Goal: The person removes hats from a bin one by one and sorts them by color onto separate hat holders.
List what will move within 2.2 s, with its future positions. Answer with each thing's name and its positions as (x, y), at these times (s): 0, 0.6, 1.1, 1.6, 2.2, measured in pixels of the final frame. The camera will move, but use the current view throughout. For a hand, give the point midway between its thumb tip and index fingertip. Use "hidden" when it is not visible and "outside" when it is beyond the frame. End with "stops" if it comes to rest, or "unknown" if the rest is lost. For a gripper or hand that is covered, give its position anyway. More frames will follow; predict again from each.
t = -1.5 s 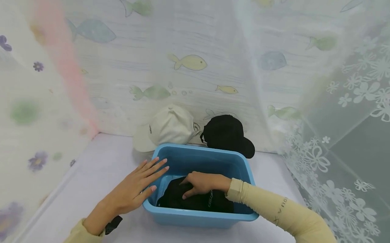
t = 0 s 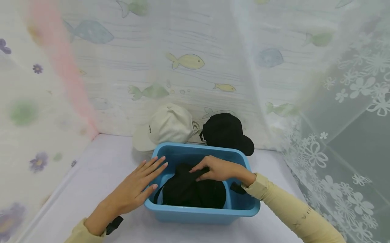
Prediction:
black baseball cap with white lettering: (194, 189) (197, 186) (205, 174) (232, 140) (235, 124)
right hand: (191, 176) (198, 169) (211, 157) (246, 124) (246, 105)

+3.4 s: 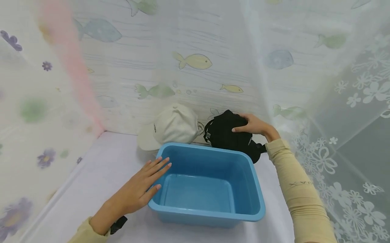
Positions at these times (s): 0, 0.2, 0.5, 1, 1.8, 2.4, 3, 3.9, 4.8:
left hand: (165, 175) (165, 176) (165, 175) (185, 134) (204, 114) (212, 120) (211, 114) (211, 123) (208, 123)
right hand: (232, 121) (231, 122) (230, 122) (247, 121) (257, 151) (257, 153) (250, 149) (251, 144) (258, 142)

